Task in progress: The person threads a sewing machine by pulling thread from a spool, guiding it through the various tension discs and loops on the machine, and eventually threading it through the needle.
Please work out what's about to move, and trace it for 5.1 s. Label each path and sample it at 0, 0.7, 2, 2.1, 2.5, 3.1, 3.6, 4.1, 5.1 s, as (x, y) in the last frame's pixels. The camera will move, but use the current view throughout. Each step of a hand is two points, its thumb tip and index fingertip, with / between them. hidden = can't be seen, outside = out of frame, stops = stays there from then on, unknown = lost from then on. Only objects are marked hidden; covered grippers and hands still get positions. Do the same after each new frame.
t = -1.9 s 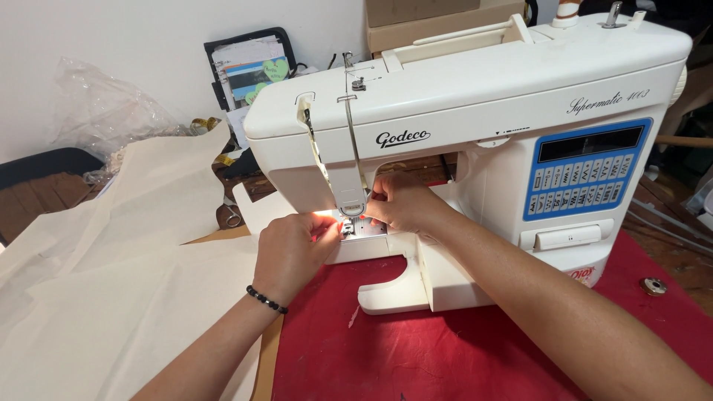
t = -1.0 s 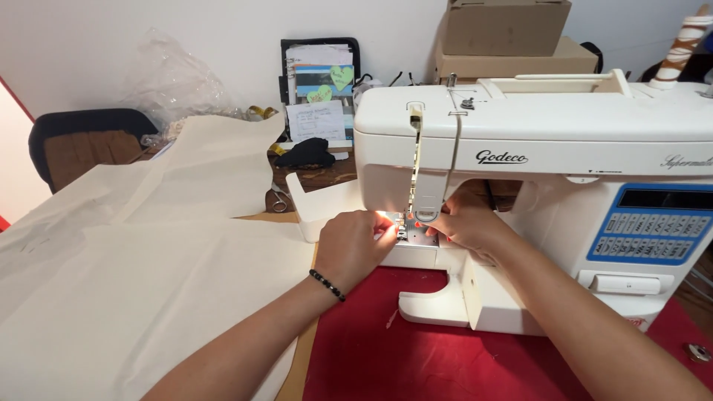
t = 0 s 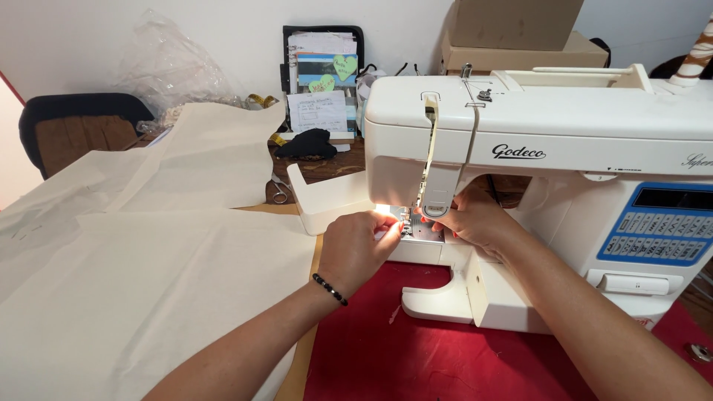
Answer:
thin brown sewing thread: (403, 223) (403, 222) (412, 222) (411, 223) (418, 221) (424, 227) (427, 231) (427, 228) (408, 219)
left hand: (396, 226)/(397, 234) (397, 225)/(395, 236) (413, 246)/(408, 227) (414, 249)/(410, 227) (412, 252)/(411, 228) (411, 230)/(411, 230) (415, 235)/(413, 234) (422, 241)/(424, 232) (402, 230)/(391, 245)
right hand: (426, 214)/(424, 213) (428, 216)/(425, 214) (416, 234)/(424, 226) (409, 232)/(418, 223) (425, 229)/(441, 228) (443, 221)/(458, 226) (432, 228)/(435, 224) (424, 226)/(427, 232) (454, 191)/(461, 193)

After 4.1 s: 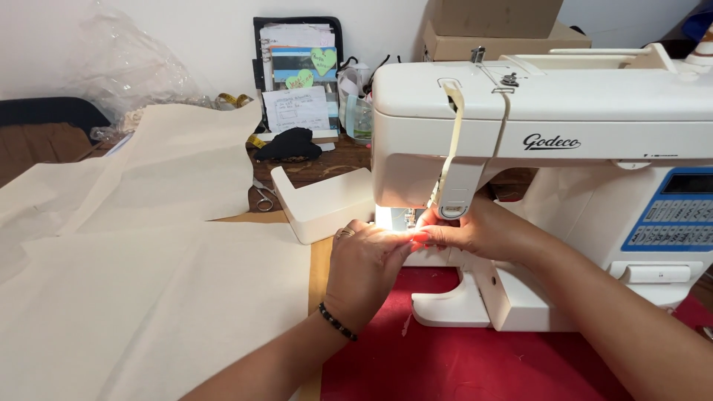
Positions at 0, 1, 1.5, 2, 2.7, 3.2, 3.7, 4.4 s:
thin brown sewing thread: (417, 233) (396, 225) (389, 220) (388, 225) stops
left hand: (412, 247)/(412, 237) (390, 237)/(380, 253) (373, 242)/(374, 249) (380, 246)/(372, 252) (380, 245)/(370, 252) (378, 241)/(367, 253) (375, 243)/(369, 250) (373, 248)/(367, 250)
right hand: (414, 232)/(417, 237) (438, 190)/(444, 192) (416, 198)/(415, 210) (427, 197)/(425, 204) (426, 195)/(424, 209) (426, 196)/(426, 205) (428, 192)/(419, 202) (426, 194)/(418, 206)

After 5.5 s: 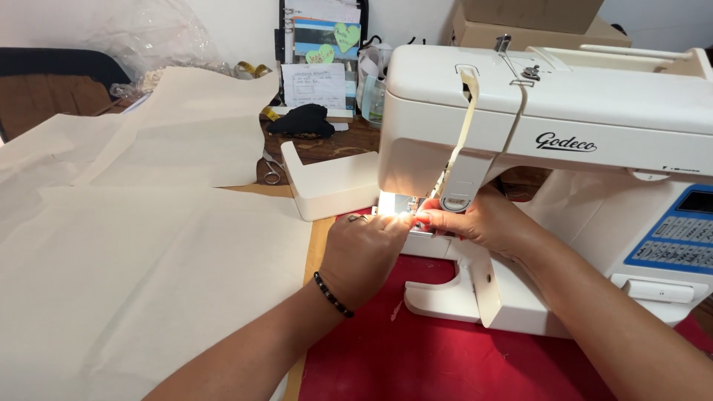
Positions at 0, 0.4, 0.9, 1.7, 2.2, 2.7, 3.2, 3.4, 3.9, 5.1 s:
thin brown sewing thread: (413, 216) (409, 213) (409, 215) (407, 214) (407, 214) (407, 214) (407, 215) (408, 214) (409, 218) (407, 229)
left hand: (393, 240)/(399, 234) (396, 238)/(388, 240) (396, 235)/(386, 242) (393, 237)/(384, 243) (396, 236)/(384, 243) (396, 236)/(383, 243) (395, 237)/(384, 244) (394, 234)/(385, 243) (402, 229)/(387, 240) (400, 226)/(384, 251)
right hand: (413, 217)/(421, 215) (426, 209)/(430, 212) (422, 211)/(421, 210) (424, 213)/(422, 210) (425, 214)/(422, 208) (425, 215)/(423, 211) (423, 215)/(423, 212) (426, 215)/(425, 213) (432, 225)/(456, 241) (419, 235)/(438, 247)

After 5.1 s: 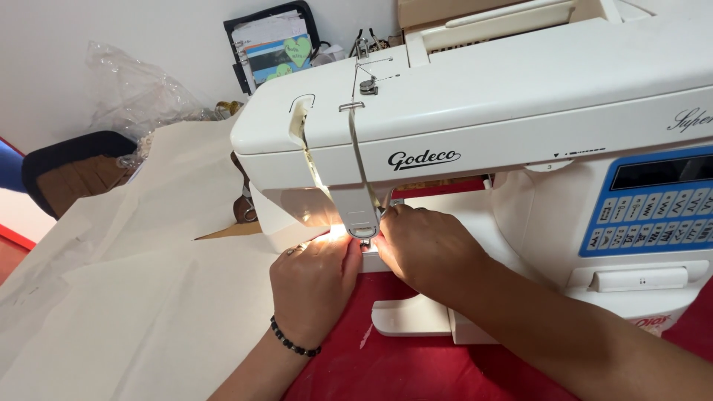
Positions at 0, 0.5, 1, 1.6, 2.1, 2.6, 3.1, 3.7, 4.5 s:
thin brown sewing thread: (363, 238) (363, 238) (362, 238) (381, 224) (383, 219) (383, 218) (385, 215) (375, 214) (377, 211)
left hand: (350, 239)/(337, 268) (348, 239)/(334, 268) (349, 236)/(335, 266) (384, 247)/(376, 225) (370, 225)/(356, 209) (383, 231)/(366, 221) (373, 238)/(349, 232) (383, 248)/(372, 215) (385, 247)/(362, 216)
right hand: (382, 239)/(404, 248) (383, 239)/(409, 249) (380, 242)/(406, 249) (383, 242)/(403, 232) (398, 222)/(422, 217) (371, 212)/(406, 204) (388, 211)/(396, 207) (383, 217)/(388, 207) (390, 205)/(412, 199)

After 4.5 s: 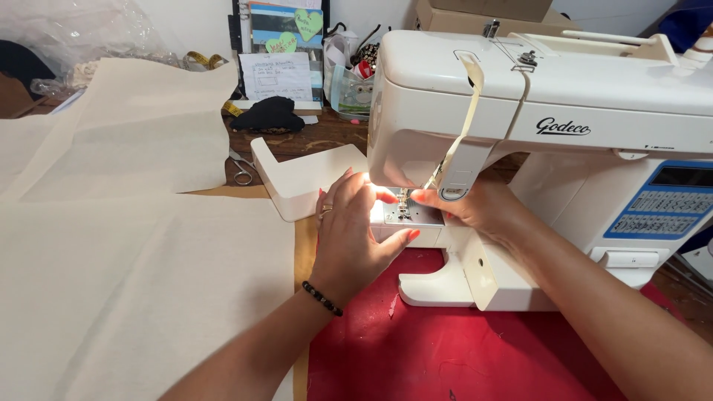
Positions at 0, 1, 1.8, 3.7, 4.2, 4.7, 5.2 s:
thin brown sewing thread: (403, 199) (397, 208) (409, 219) (372, 221) (391, 252) (419, 249) (435, 281)
left hand: (410, 233)/(390, 202) (384, 252)/(382, 205) (395, 263)/(400, 218) (358, 198)/(358, 197) (370, 266)/(378, 263) (413, 258)/(414, 265) (454, 400)/outside
right hand: (417, 195)/(434, 193) (465, 192)/(469, 189) (459, 231)/(435, 226) unknown

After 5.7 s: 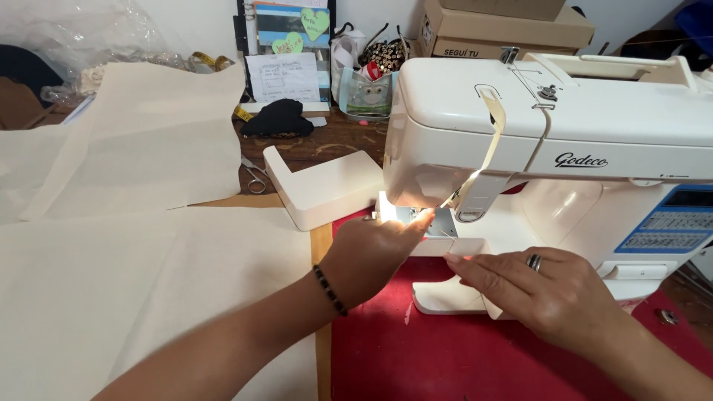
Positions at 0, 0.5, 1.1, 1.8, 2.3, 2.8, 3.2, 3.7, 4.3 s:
white plastic sewing machine extension table: (326, 187) (326, 187) (326, 187) (326, 187) (344, 170) (303, 219) (427, 292) (441, 289) (455, 238)
thin brown sewing thread: (439, 235) (436, 245) (431, 238) (436, 208) (441, 198) hidden hidden hidden hidden
left hand: (412, 238)/(430, 217) (393, 237)/(390, 249) (428, 330)/(429, 271) (371, 252)/(371, 251) (348, 205)/(327, 149) (288, 281)/(287, 195) (425, 347)/(421, 269) (428, 354)/(420, 281) outside/(316, 350)
right hand: (493, 264)/(458, 256) (485, 294)/(461, 279) (465, 258)/(449, 252) (493, 190)/(505, 196) (480, 182)/(478, 185) (555, 290)/(548, 251) (448, 356)/(452, 273) (476, 346)/(474, 270) (476, 328)/(467, 281)

